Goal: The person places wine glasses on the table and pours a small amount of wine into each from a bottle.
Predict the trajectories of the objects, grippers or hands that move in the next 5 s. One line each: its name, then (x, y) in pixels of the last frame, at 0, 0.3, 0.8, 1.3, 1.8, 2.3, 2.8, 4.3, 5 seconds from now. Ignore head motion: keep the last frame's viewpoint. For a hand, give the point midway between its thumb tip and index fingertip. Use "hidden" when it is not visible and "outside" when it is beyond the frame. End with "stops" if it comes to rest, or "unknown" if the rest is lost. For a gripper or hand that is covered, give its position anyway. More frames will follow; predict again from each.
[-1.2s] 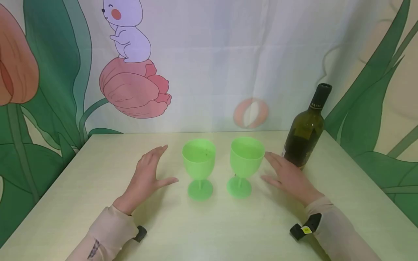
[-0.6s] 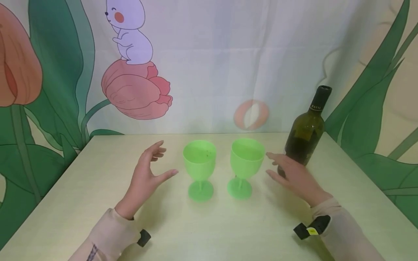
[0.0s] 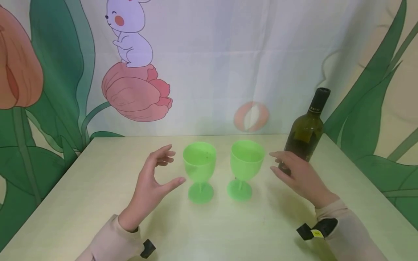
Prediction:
left hand: (180, 160) (190, 164) (215, 173) (234, 179) (242, 180) (239, 174) (238, 166) (242, 159) (242, 159)
right hand: (266, 160) (270, 158) (280, 154) (293, 149) (311, 143) (312, 139) (308, 135) (298, 133) (302, 126)

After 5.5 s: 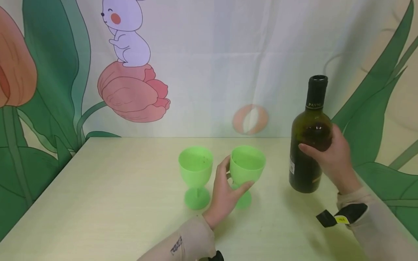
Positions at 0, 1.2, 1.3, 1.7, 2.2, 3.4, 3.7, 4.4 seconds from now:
dark green wine bottle: (310, 142) (304, 169) (304, 169) (305, 167) (307, 167) (311, 164) stops
right hand: (301, 133) (290, 166) (291, 166) (292, 166) (295, 167) (298, 164) stops

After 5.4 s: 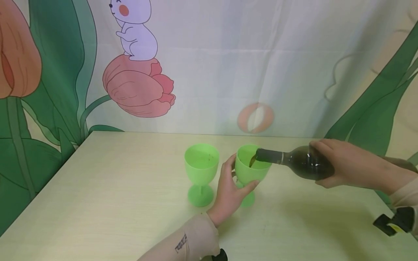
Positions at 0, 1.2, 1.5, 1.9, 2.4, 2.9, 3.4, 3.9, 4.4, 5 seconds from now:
dark green wine bottle: (319, 164) (316, 169) (316, 171) (320, 176) (324, 179) (325, 181) (325, 178) (326, 167) (318, 155) (312, 156)
right hand: (305, 164) (302, 167) (301, 170) (304, 173) (309, 176) (309, 178) (309, 170) (313, 155) (311, 145) (306, 145)

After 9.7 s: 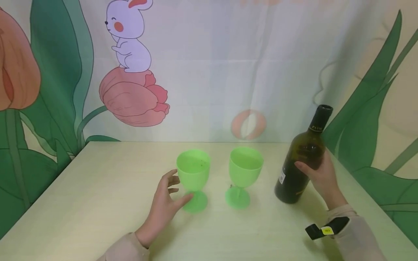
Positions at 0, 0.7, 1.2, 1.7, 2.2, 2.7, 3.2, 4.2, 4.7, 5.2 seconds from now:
dark green wine bottle: (302, 159) (302, 159) (302, 160) (302, 161) (301, 164) (306, 167) (301, 177) (293, 191) stops
green plastic goblet: (194, 179) (195, 179) (195, 180) (199, 183) (208, 191) (215, 197) (218, 201) stops
left hand: (186, 178) (195, 171) (195, 172) (199, 176) (207, 183) (213, 189) (214, 192) stops
right hand: (295, 149) (296, 148) (295, 149) (296, 148) (295, 150) (296, 154) (285, 166) (275, 186) (277, 188) (278, 189)

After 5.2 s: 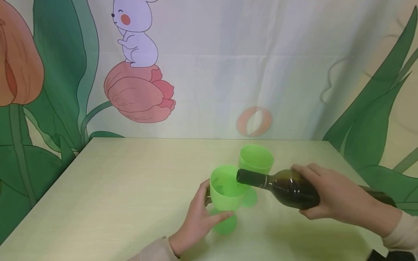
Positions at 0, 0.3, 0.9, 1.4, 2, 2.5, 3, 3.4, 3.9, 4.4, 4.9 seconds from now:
dark green wine bottle: (305, 191) (307, 189) (310, 187) (311, 186) (313, 186) (313, 186) (313, 186) (313, 186) (312, 188) (310, 190) (309, 194)

